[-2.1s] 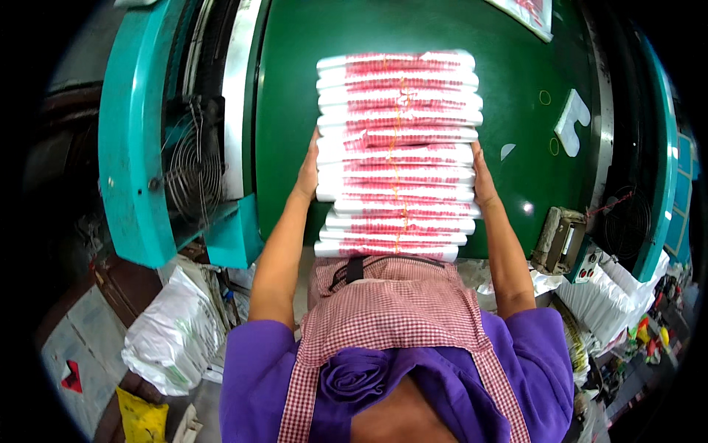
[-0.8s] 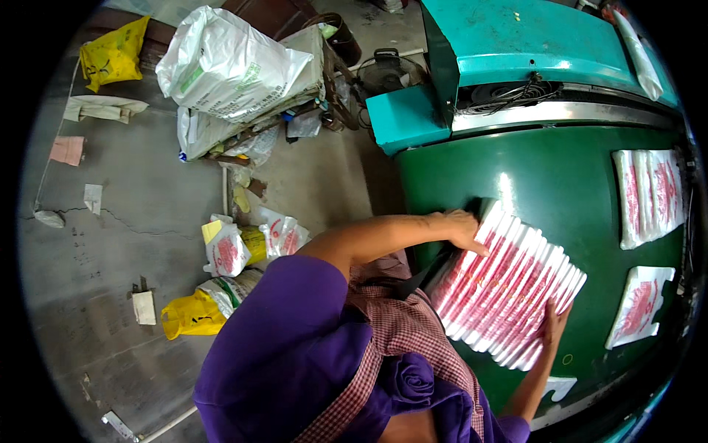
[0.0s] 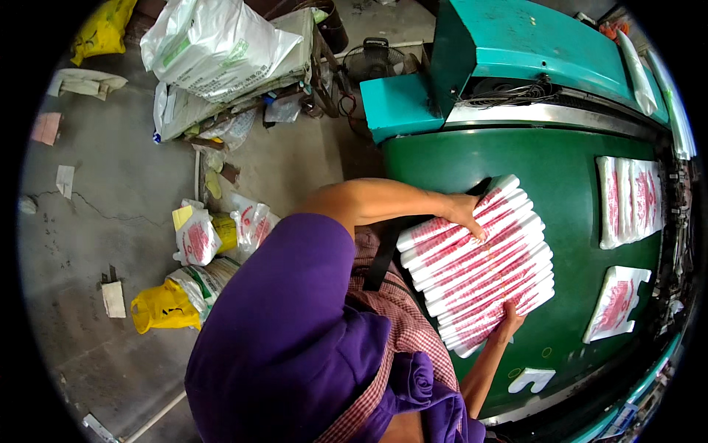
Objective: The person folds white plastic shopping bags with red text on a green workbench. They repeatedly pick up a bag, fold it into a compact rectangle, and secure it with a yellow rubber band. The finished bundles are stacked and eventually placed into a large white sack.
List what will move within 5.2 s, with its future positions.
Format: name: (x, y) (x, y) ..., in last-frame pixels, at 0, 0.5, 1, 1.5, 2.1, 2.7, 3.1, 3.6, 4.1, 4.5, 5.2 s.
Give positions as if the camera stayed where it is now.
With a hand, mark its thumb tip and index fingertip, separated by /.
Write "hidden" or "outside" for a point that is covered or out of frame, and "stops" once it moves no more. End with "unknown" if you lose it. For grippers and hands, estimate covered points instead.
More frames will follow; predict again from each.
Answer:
stack of folded, banded bag bundles: (481, 266) (494, 239) (483, 189) (423, 4) (358, 79) (371, 109) (361, 90) (434, 112) (344, 97) (368, 71) (310, 80)
large white sack: (216, 47) (216, 47) (216, 47) (216, 47) (216, 47) (341, 24) outside (295, 14) (316, 26) (310, 42) (321, 18)
left hand: (481, 243)/(493, 218) (457, 233)/(470, 185) (437, 256)/(436, 196) outside (290, 33)/(280, 36) (481, 108)/(467, 93) (453, 54)/(429, 42) (476, 44)/(482, 32) (256, 34)/(247, 27) (252, 75)/(239, 53) (278, 106)/(248, 92)
right hand: (509, 301)/(523, 292) (548, 312)/(576, 291) (558, 223)/(580, 199) (547, 13)/outside (428, 81)/(464, 47) (412, 7)/(417, 1) outside outside (270, 29)/(276, 26) (293, 11)/(300, 17) (309, 141)/(254, 117)

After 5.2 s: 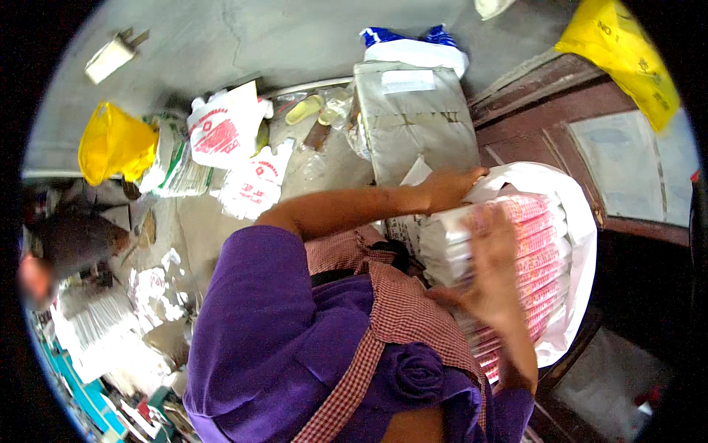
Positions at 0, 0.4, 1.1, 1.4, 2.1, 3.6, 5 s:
stack of folded, banded bag bundles: (509, 271) (526, 273) (535, 241) (536, 226) (544, 126) hidden hidden
large white sack: (542, 238) (543, 242) (483, 212) (514, 190) (529, 139) hidden hidden
loose white bag with red print: (225, 131) (225, 131) hidden hidden hidden (270, 93) (296, 185)
yellow paper sheet: (246, 92) (246, 92) hidden hidden hidden (288, 38) (306, 152)
left hand: (471, 207)/(483, 172) (490, 214)/(520, 177) (468, 313)/(504, 355) (469, 278)/(494, 316) (552, 193)/(566, 202) (250, 86)/(244, 92) (258, 141)/(264, 145)
right hand: (454, 263)/(477, 210) (470, 230)/(471, 205) (462, 341)/(464, 339) (478, 254)/(482, 252) (588, 234)/(584, 220) (294, 48)/(298, 50) (290, 77)/(291, 79)

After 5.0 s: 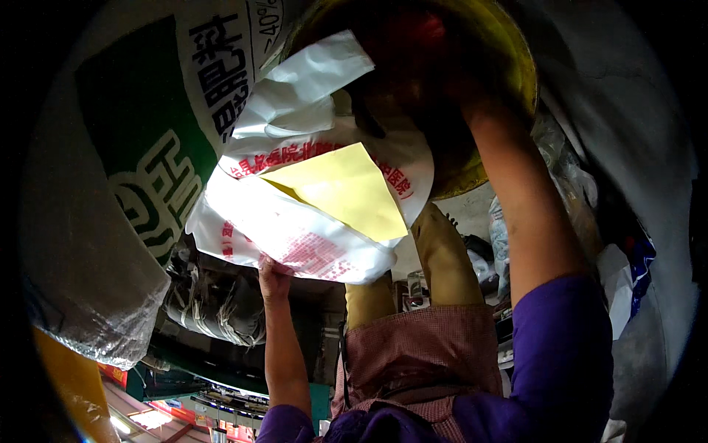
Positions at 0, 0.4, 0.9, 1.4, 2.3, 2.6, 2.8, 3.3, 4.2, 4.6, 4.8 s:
yellow paper sheet: (345, 188) (348, 186) (352, 188) (353, 192) (351, 187) (355, 189) (351, 185) (351, 176) (349, 167) (345, 166) (345, 164)
right hand: (437, 82)/(435, 82) (455, 59)/(457, 62) (409, 100)/(406, 98) (426, 92)/(427, 91) (416, 88)/(417, 84) (417, 88)/(419, 83) (417, 83)/(419, 78) (421, 86)/(421, 77) (421, 82)/(424, 55) (436, 86)/(428, 62) (446, 93)/(439, 59)

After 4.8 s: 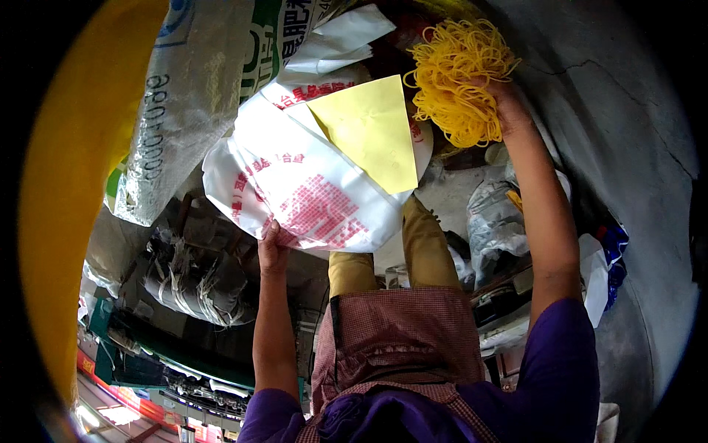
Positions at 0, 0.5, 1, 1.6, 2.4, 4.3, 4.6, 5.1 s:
loose white bag with red print: (306, 168) (342, 143) (399, 100) (399, 100) hidden hidden hidden hidden
yellow paper sheet: (370, 130) (413, 67) (474, 13) (474, 13) hidden hidden hidden hidden
bunch of yellow rubber bands: (460, 81) (491, 119) (520, 127) (515, 323) (208, 406) (128, 339) (130, 348) (131, 357)
left hand: (274, 223)/(279, 211) (318, 198)/(317, 191) (348, 173)/(314, 164) (317, 381)/(387, 328) (212, 407)/(198, 400) (209, 370)/(211, 369) (229, 372)/(230, 374) (240, 376)/(240, 378)
right hand: (467, 80)/(460, 57) (511, 124)/(492, 82) (538, 118)/(515, 84) (528, 262)/(481, 184) (203, 406)/(202, 398) (126, 335)/(130, 339) (125, 343)/(131, 349) (142, 368)/(141, 369)

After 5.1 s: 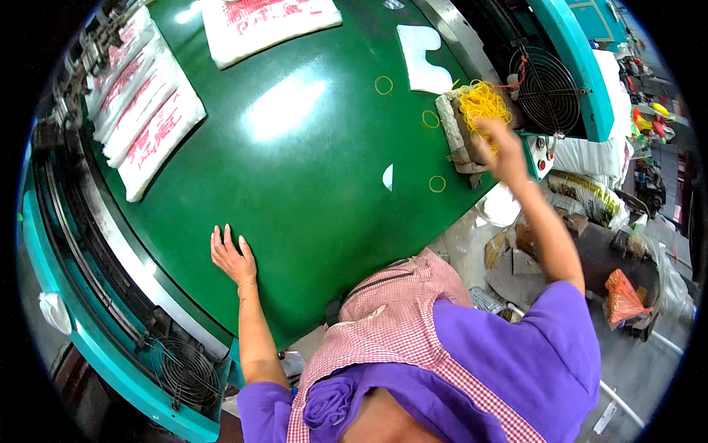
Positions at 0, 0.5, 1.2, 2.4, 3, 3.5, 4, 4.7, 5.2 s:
white plastic offcut: (421, 60) (421, 60) (421, 60) (432, 178) (528, 201) (509, 201) (509, 201) hidden hidden
pile of flat white bags with red print: (144, 105) (144, 105) (144, 105) (144, 105) (144, 105) (144, 105) (144, 105) (144, 105) (150, 121)
left hand: (240, 237)/(227, 225) (241, 239)/(228, 227) (242, 240)/(229, 228) (235, 238)/(221, 227) (227, 238)/(212, 226) (234, 243)/(218, 231) (244, 245)/(228, 232) (234, 232)/(216, 221) (168, 132)/(168, 133)
right hand: (475, 148)/(475, 128) (370, 93)/(384, 69) (405, 137)/(429, 122) (432, 194)/(434, 180) (534, 211)/(542, 215) (456, 180)/(473, 176) (460, 176)/(460, 175) (341, 51)/(349, 33) (153, 74)/(126, 65)

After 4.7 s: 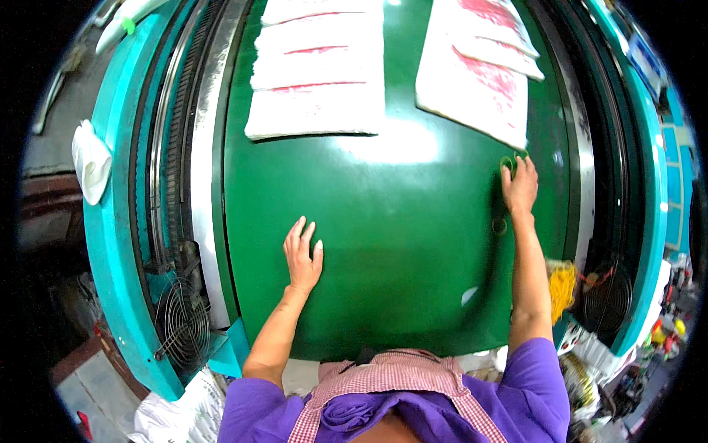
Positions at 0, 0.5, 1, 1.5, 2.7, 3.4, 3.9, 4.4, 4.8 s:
pile of flat white bags with red print: (319, 66) (315, 80) (321, 148) (340, 253) (399, 197) (395, 282) (398, 281) (391, 249) (399, 286)
white plastic offcut: hidden hidden hidden (483, 267) (459, 342) (477, 267) (493, 340) (525, 348) (525, 348)
left hand: (319, 242)/(311, 221) (328, 108)/(322, 106) (323, 289)/(320, 274) (264, 267)/(264, 249) (383, 289)/(398, 274) (369, 328)/(377, 327) (346, 349)/(358, 341) (316, 329)/(321, 326) (324, 344)/(328, 342)
right hand: (503, 168)/(518, 158) (346, 41)/(331, 10) (339, 163)/(333, 157) (298, 275)/(297, 253) (465, 339)/(473, 323) (490, 285)/(504, 275) (507, 355)/(514, 342) (507, 347)/(521, 346) (438, 340)/(430, 334)

